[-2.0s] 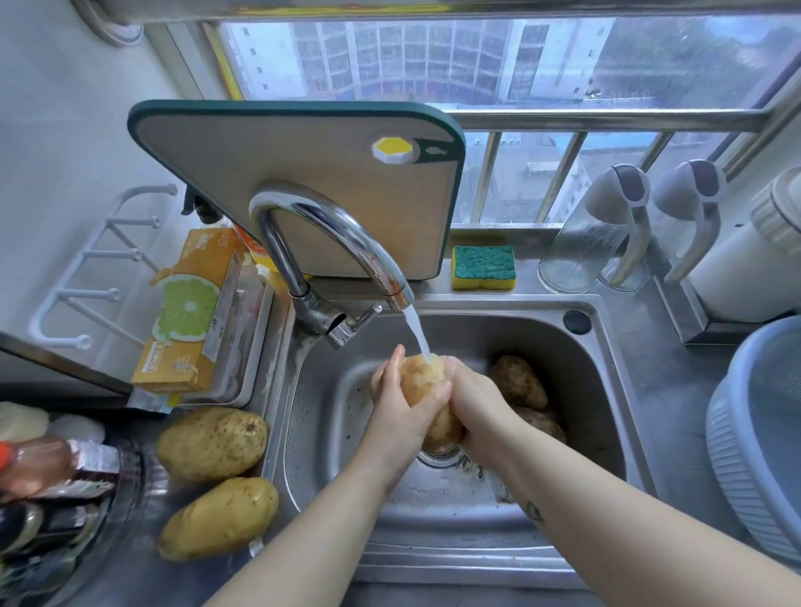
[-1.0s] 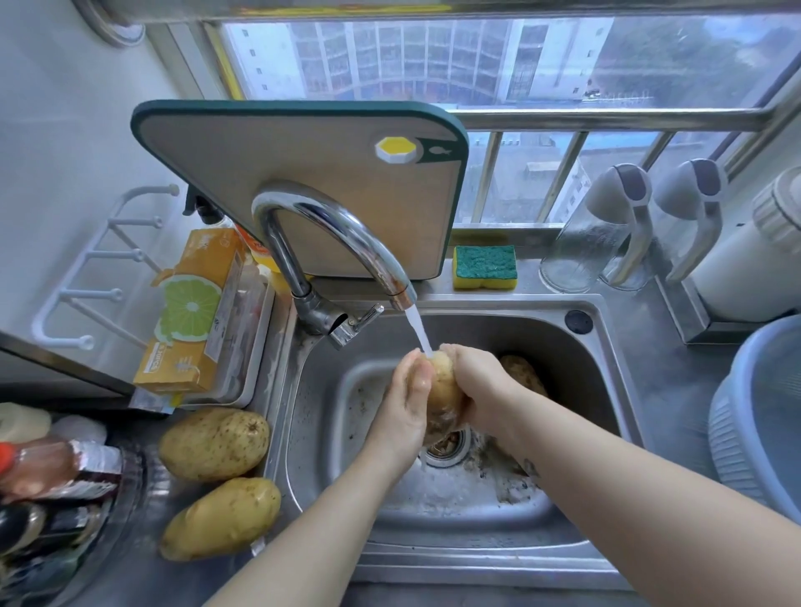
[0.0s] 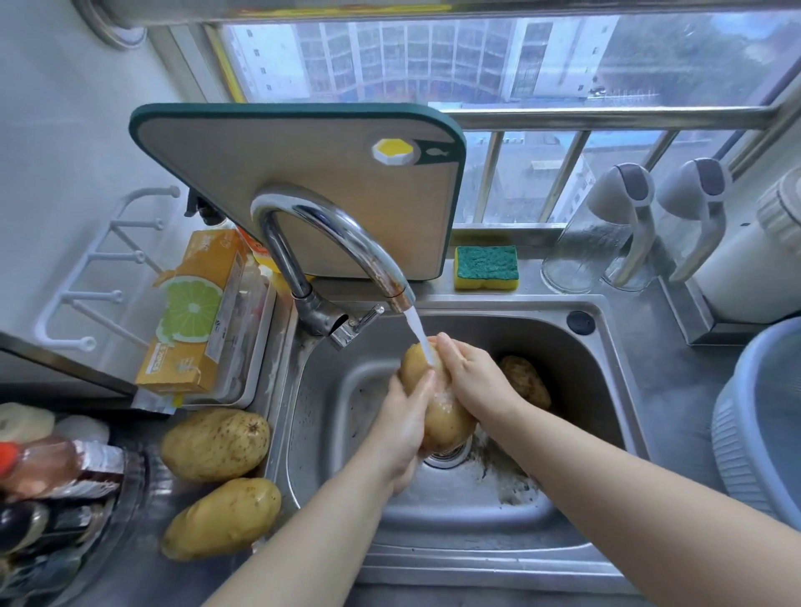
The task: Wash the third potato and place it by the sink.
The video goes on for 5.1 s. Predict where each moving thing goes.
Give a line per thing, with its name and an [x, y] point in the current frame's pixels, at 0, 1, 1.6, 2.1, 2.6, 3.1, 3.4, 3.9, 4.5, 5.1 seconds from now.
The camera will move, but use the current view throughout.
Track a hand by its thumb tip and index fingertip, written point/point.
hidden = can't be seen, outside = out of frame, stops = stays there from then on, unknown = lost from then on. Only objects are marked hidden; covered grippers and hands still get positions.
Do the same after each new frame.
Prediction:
large yellow potato: [438, 398] [437, 407] [428, 397] [429, 400] [423, 389] [425, 381] [420, 372] [414, 378] [415, 379] [412, 394]
left hand: [432, 369]/[432, 356] [447, 398]/[442, 358] [446, 390]/[427, 344] [449, 396]/[444, 351] [426, 368]/[411, 334] [410, 350]/[411, 328] [401, 341]/[407, 320] [396, 347]/[402, 325] [395, 344]/[403, 334] [427, 378]/[452, 390]
right hand: [436, 334]/[413, 344] [427, 351]/[414, 357] [424, 370]/[416, 334] [421, 351]/[416, 340] [430, 380]/[422, 325] [420, 388]/[424, 319] [420, 381]/[422, 309] [420, 381]/[413, 319] [410, 342]/[407, 317] [396, 386]/[401, 363]

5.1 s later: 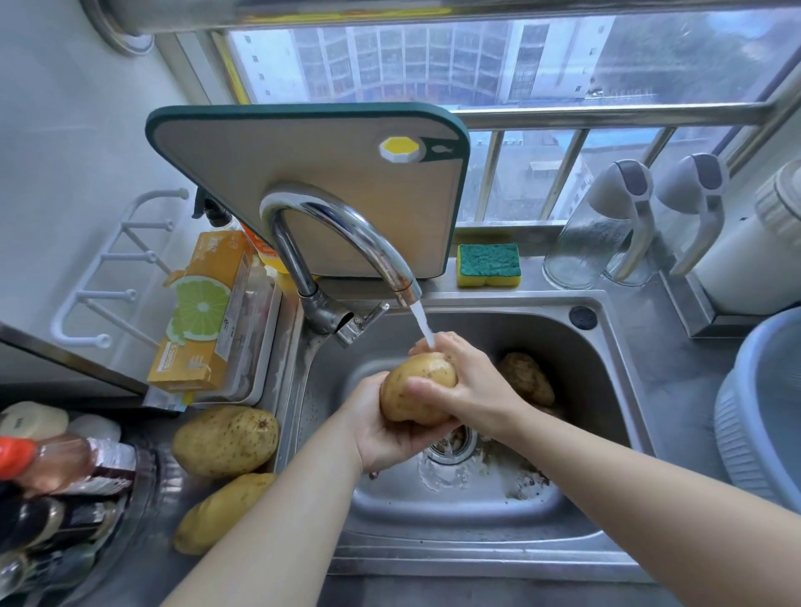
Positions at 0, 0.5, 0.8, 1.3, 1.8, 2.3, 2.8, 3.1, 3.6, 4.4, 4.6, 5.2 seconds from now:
large yellow potato: [419, 388] [421, 381] [404, 377] [444, 387] [446, 389] [455, 398] [451, 405] [442, 388] [446, 382] [450, 381] [444, 385] [429, 395]
left hand: [433, 372]/[458, 383] [414, 345]/[405, 347] [379, 338]/[414, 357] [422, 341]/[428, 337] [421, 335]/[421, 331] [414, 327]/[444, 338] [417, 339]/[414, 316] [415, 346]/[442, 352] [431, 335]/[428, 324] [425, 339]/[416, 319] [448, 356]/[399, 328] [412, 351]/[445, 364]
right hand: [403, 379]/[408, 358] [445, 332]/[420, 351] [390, 392]/[397, 342] [449, 347]/[422, 367] [431, 357]/[434, 338] [446, 348]/[422, 370] [448, 354]/[428, 368] [441, 368]/[435, 341] [434, 350]/[434, 334] [457, 348]/[433, 365] [452, 334]/[432, 358] [399, 420]/[406, 359]

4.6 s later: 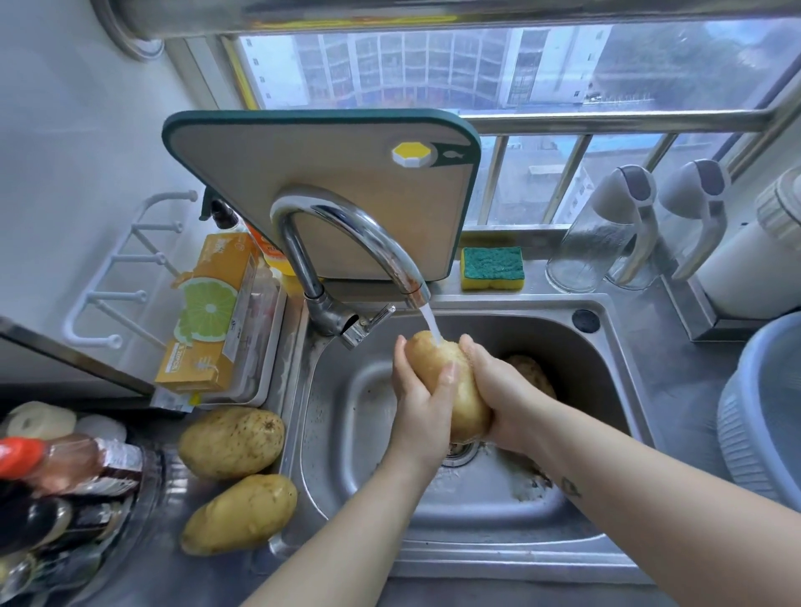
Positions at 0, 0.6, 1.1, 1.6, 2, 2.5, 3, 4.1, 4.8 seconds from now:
large yellow potato: [451, 387] [436, 397] [456, 384] [438, 390] [432, 394] [444, 386] [436, 385] [450, 372] [435, 378]
left hand: [455, 358]/[405, 330] [418, 353]/[451, 366] [434, 347]/[438, 343] [419, 331]/[450, 364] [410, 340]/[447, 376] [442, 351]/[446, 345] [419, 340]/[438, 356] [424, 343]/[437, 352] [398, 349]/[426, 353]
right hand: [458, 336]/[439, 360] [407, 421]/[413, 361] [443, 319]/[427, 344] [428, 331]/[413, 324] [411, 376]/[407, 344] [441, 329]/[421, 334] [423, 340]/[440, 327] [468, 341]/[455, 351] [415, 384]/[427, 340]

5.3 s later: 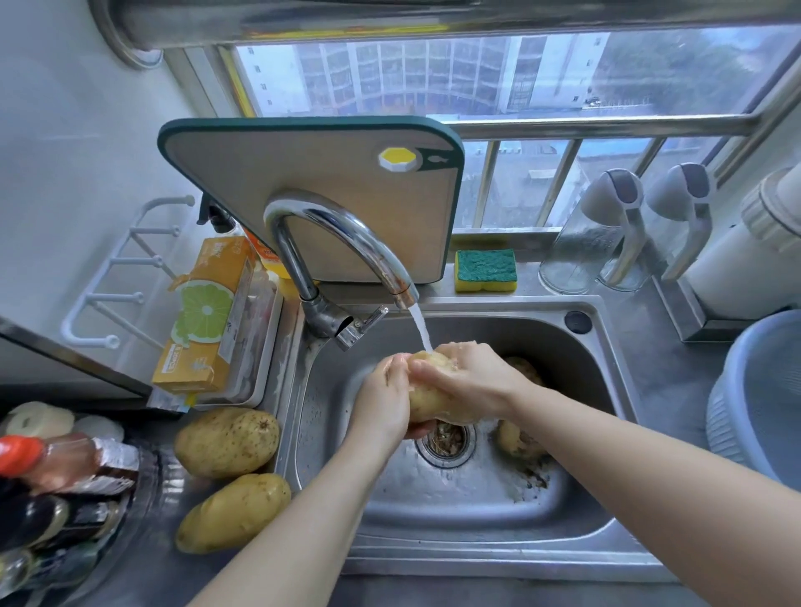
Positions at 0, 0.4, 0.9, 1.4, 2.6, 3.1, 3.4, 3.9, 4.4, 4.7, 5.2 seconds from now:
large yellow potato: [429, 386] [447, 393] [427, 370] [462, 374] [456, 374] [450, 380] [434, 361] [413, 373] [460, 362] [407, 378] [460, 361]
left hand: [393, 352]/[422, 353] [408, 359]/[426, 348] [394, 354]/[422, 363] [464, 353]/[456, 335] [416, 329]/[440, 331] [434, 336]/[454, 365] [385, 325]/[411, 340] [355, 326]/[392, 326] [419, 326]/[451, 343] [351, 322]/[378, 333] [413, 341]/[437, 345]
right hand: [405, 365]/[434, 381] [402, 340]/[412, 369] [419, 374]/[416, 331] [466, 331]/[462, 351] [444, 337]/[446, 359] [438, 403]/[437, 340] [417, 353]/[434, 328] [408, 327]/[396, 366] [461, 328]/[461, 320] [423, 331]/[410, 358] [456, 374]/[465, 320]

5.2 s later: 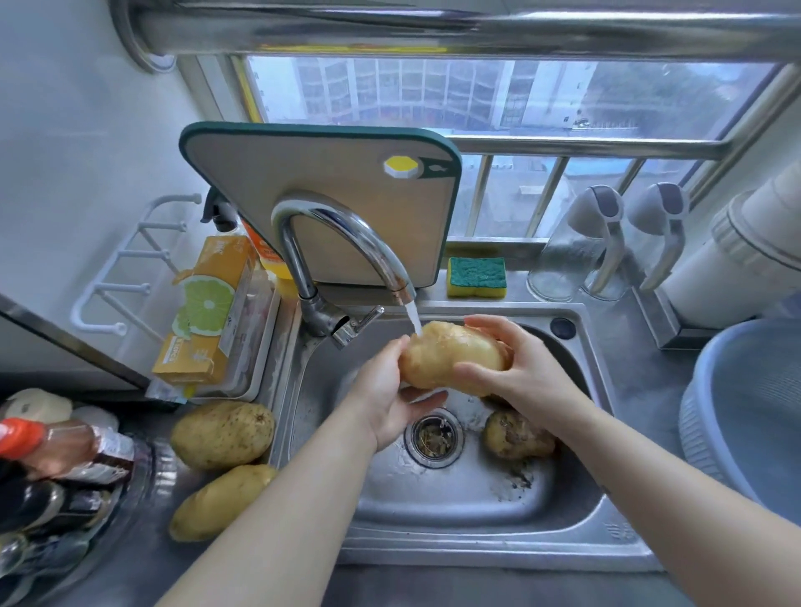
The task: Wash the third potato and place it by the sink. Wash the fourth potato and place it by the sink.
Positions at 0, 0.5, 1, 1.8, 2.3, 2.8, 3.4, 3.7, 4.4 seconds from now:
large yellow potato: [452, 358] [428, 424] [340, 424] [232, 467] [216, 464] stops
oblong potato with dark patches: [518, 434] [518, 434] [518, 434] [518, 434] [518, 434] [506, 439] [434, 431] [435, 418] [427, 410]
left hand: [408, 338]/[431, 343] [411, 468]/[410, 374] [328, 457]/[326, 370] [234, 506]/[212, 410] [362, 434]/[364, 381] [446, 459]/[447, 424] [410, 391]/[428, 403] [414, 369]/[448, 393] [421, 366]/[412, 386]
right hand: [448, 369]/[458, 320] [426, 469]/[415, 387] [333, 466]/[330, 381] [233, 505]/[229, 417] [417, 453]/[420, 429] [519, 446]/[488, 400] [412, 442]/[427, 388] [405, 409]/[433, 362] [444, 375]/[423, 375]

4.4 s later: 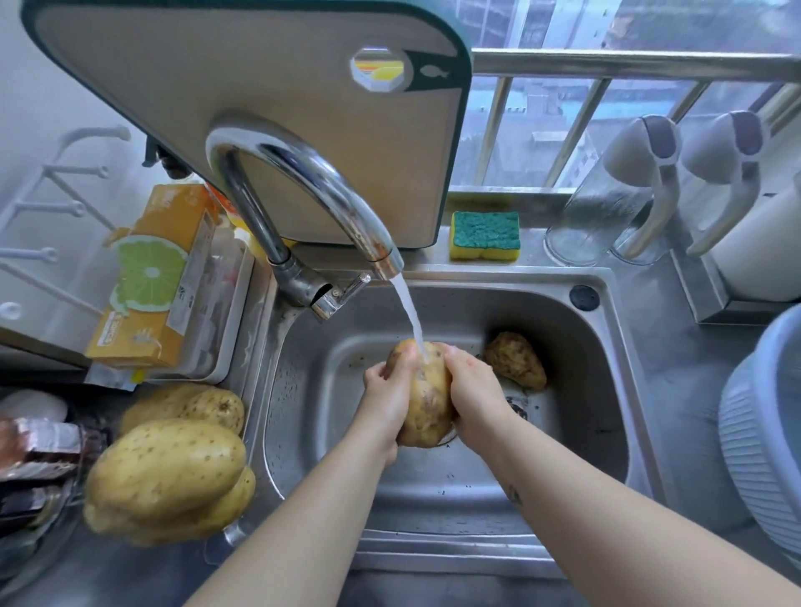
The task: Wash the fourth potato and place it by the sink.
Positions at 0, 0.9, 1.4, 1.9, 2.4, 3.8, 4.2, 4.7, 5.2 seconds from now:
oblong potato with dark patches: [422, 393] [417, 394] [430, 375] [443, 382] [453, 373] [457, 375] [440, 383] [433, 386] [424, 383]
left hand: [415, 344]/[406, 364] [394, 343]/[423, 358] [447, 366]/[424, 331] [395, 335]/[415, 343] [410, 324]/[423, 323] [415, 321]/[441, 335] [444, 379]/[428, 342] [411, 350]/[428, 362] [423, 348]/[433, 365]
right hand: [442, 353]/[418, 353] [414, 349]/[422, 337] [447, 321]/[447, 333] [445, 343]/[448, 343] [469, 333]/[473, 331] [455, 354]/[476, 323] [451, 328]/[450, 340] [439, 328]/[443, 339] [410, 342]/[433, 313]

